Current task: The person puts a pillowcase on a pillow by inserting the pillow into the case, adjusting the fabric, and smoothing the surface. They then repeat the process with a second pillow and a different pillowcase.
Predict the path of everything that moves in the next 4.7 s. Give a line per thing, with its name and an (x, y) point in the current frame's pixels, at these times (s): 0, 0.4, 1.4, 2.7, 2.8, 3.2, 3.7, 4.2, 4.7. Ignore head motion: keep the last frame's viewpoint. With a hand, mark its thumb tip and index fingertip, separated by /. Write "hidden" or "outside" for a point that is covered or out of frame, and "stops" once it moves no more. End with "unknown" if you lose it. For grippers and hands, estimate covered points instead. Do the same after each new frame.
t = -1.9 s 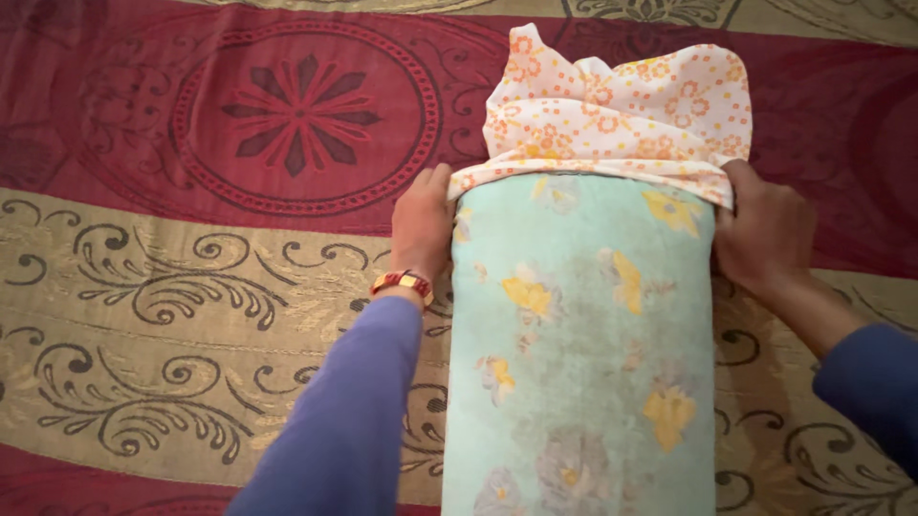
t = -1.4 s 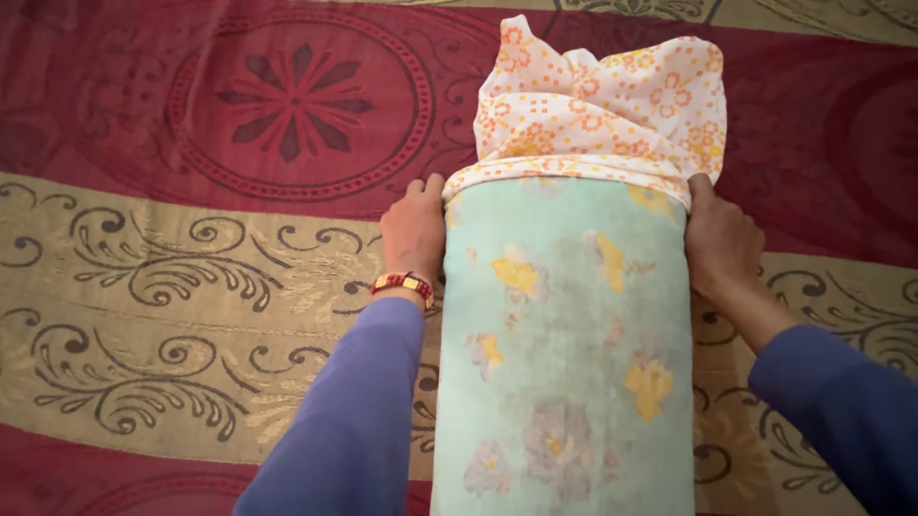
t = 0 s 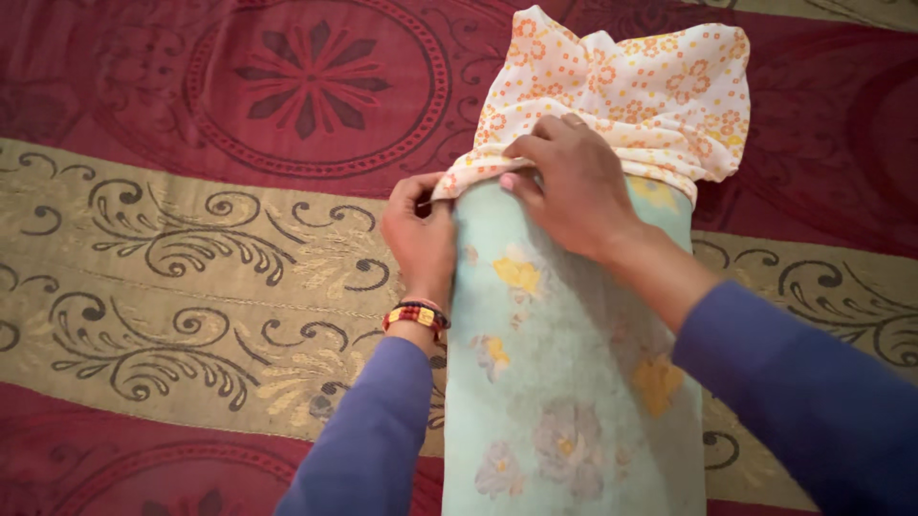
mint green floral pillow: (574, 365) (568, 370) (573, 370) (555, 363) (561, 361) (560, 366) stops
white pillowcase with orange flowers: (617, 100) (611, 106) (579, 120) (564, 134) (565, 130) (563, 133) stops
left hand: (443, 184)/(445, 178) (442, 198)/(441, 195) (479, 248)/(442, 267) (592, 213)/(578, 203) (596, 202)/(593, 193) (609, 214)/(612, 204) (599, 224)/(618, 199) stops
right hand: (508, 179)/(516, 163) (502, 170)/(512, 170) (503, 181)/(521, 180) (632, 192)/(633, 186) (639, 189)/(639, 187) (634, 223)/(648, 212) (670, 215)/(674, 212) (655, 274)/(666, 274) (666, 264)/(673, 230)

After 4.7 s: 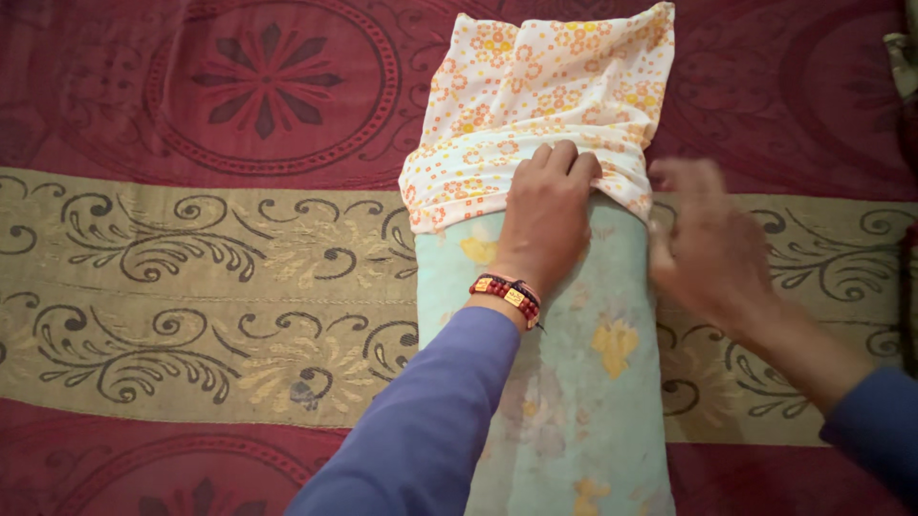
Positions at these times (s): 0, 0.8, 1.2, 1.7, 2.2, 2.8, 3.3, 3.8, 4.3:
mint green floral pillow: (548, 351) (537, 331) (535, 329) (537, 323) (535, 327) (539, 323) (544, 322) (535, 319) (533, 314)
white pillowcase with orange flowers: (539, 115) (540, 121) (541, 124) (542, 127) (535, 124) (532, 125) (525, 122) (515, 132) (511, 135)
left hand: (579, 197)/(594, 178) (587, 224)/(591, 214) (555, 241)/(569, 218) (418, 212)/(415, 191) (407, 206)/(430, 195) (393, 228)/(413, 215) (393, 211)/(409, 216) (408, 256)/(397, 234) (460, 237)/(455, 225)
right hand: (649, 237)/(655, 202) (621, 226)/(615, 215) (602, 241)/(606, 227) (653, 229)/(640, 212) (638, 217)/(638, 211) (652, 204)/(637, 208) (610, 200)/(589, 194) (576, 226)/(591, 203) (590, 198)/(595, 203)

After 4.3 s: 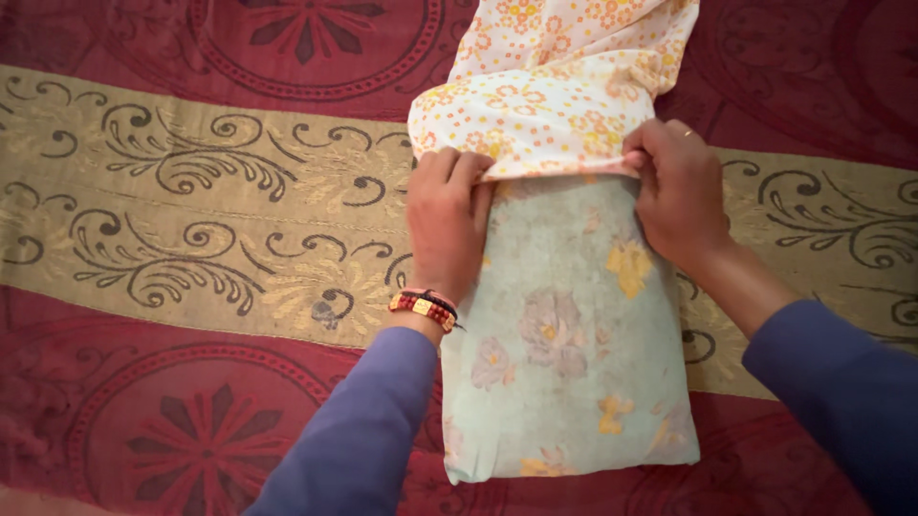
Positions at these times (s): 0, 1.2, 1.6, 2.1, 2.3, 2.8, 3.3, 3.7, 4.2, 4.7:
mint green floral pillow: (556, 268) (570, 270) (568, 273) (558, 238) (561, 245) (573, 240) (564, 225) (563, 206) (563, 206) (537, 236)
white pillowcase with orange flowers: (552, 72) (563, 76) (571, 83) (569, 94) (575, 108) (586, 133) (580, 135) (579, 131) (566, 91) (547, 79)
left hand: (490, 179)/(487, 165) (580, 196)/(574, 185) (588, 214)/(584, 206) (483, 51)/(442, 75) (488, 47)/(448, 77) (551, 5)/(501, 7) outside (494, 6)/outside (473, 60)/(450, 48) (459, 141)/(462, 169)
right hand: (629, 146)/(633, 151) (659, 190)/(670, 190) (668, 212)/(673, 209) (651, 74)/(658, 100) (651, 63)/(661, 92) (639, 32)/(642, 41) outside (664, 13)/outside (618, 47)/(625, 30) (597, 89)/(643, 37)

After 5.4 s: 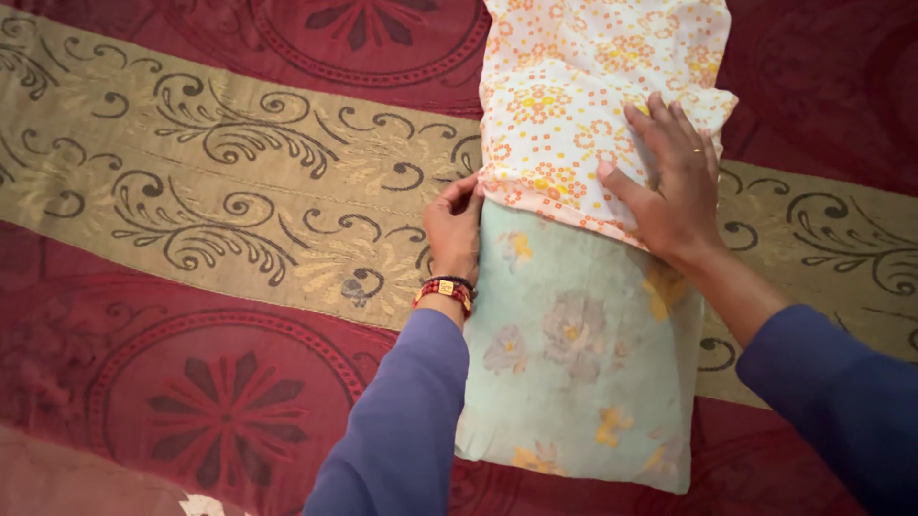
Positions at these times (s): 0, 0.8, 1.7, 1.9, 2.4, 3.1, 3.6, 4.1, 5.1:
mint green floral pillow: (585, 272) (592, 272) (586, 278) (586, 280) (587, 300) (611, 308) (645, 325) (632, 305) (640, 351)
white pillowcase with orange flowers: (591, 103) (599, 104) (578, 108) (574, 117) (557, 132) (565, 143) (599, 156) stops
left hand: (483, 186)/(484, 171) (480, 186)/(479, 184) (463, 213)/(463, 218) (467, 231)/(463, 236) (491, 259)/(471, 256) (651, 238)/(650, 225) (652, 261)/(660, 252) (652, 255)/(663, 243) (590, 245)/(597, 231)
right hand: (602, 171)/(629, 109) (582, 188)/(598, 132) (596, 174)/(617, 141) (597, 174)/(626, 162) (640, 232)/(648, 225) (679, 214)/(677, 212) (696, 288)/(691, 270) (683, 264)/(686, 261) (630, 245)/(642, 250)

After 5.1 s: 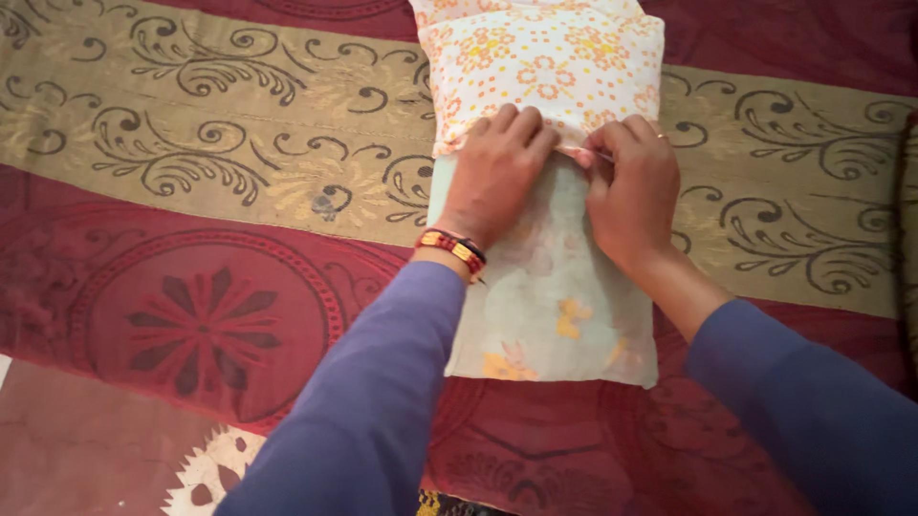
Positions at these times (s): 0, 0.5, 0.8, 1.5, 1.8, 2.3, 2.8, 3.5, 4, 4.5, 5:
mint green floral pillow: (548, 198) (538, 195) (541, 198) (536, 193) (542, 186) (557, 137) (577, 49) outside outside outside outside
white pillowcase with orange flowers: (545, 60) (538, 61) (539, 65) (533, 74) (531, 67) (503, 14) outside (523, 33) (525, 34) outside outside
left hand: (540, 156)/(546, 139) (461, 146)/(454, 133) (449, 162)/(438, 160) (426, 161)/(434, 149) (424, 159)/(451, 155) (407, 122)/(456, 123) outside outside outside outside outside
right hand: (582, 155)/(594, 156) (593, 160)/(596, 165) (585, 157)/(596, 172) (644, 183)/(647, 174) (634, 183)/(662, 141) (723, 126)/(715, 90) (675, 58)/(670, 53) outside outside outside outside

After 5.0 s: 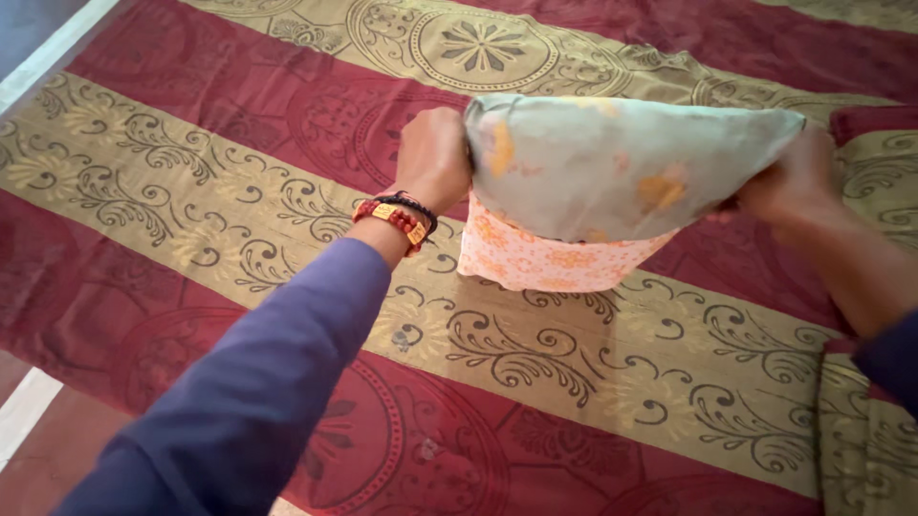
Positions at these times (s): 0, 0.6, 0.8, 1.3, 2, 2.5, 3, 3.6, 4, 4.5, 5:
mint green floral pillow: (595, 186) (570, 173) (588, 188) (578, 167) (578, 151) (588, 178) (584, 201) (583, 214) (580, 195) (585, 197) (612, 196)
white pillowcase with orange flowers: (551, 261) (543, 252) (548, 264) (549, 252) (544, 235) (550, 251) (546, 266) (539, 272) (537, 256) (550, 263) (575, 267)
left hand: (456, 161)/(455, 157) (425, 140)/(429, 144) (452, 166)/(457, 173) (466, 169)/(473, 177) (464, 129)/(490, 140) (487, 156)/(493, 178) (472, 157)/(460, 159) (455, 143)/(470, 152) (519, 131)/(507, 141) (495, 153)/(476, 155) (532, 174)/(502, 162)
right hand: (712, 172)/(720, 164) (693, 143)/(695, 147) (684, 143)/(669, 150) (675, 146)/(666, 159) (688, 164)/(680, 161) (702, 174)/(688, 180) (696, 189)/(688, 158) (720, 158)/(716, 159) (703, 135)/(698, 139) (654, 131)/(644, 152) (691, 144)/(682, 136)

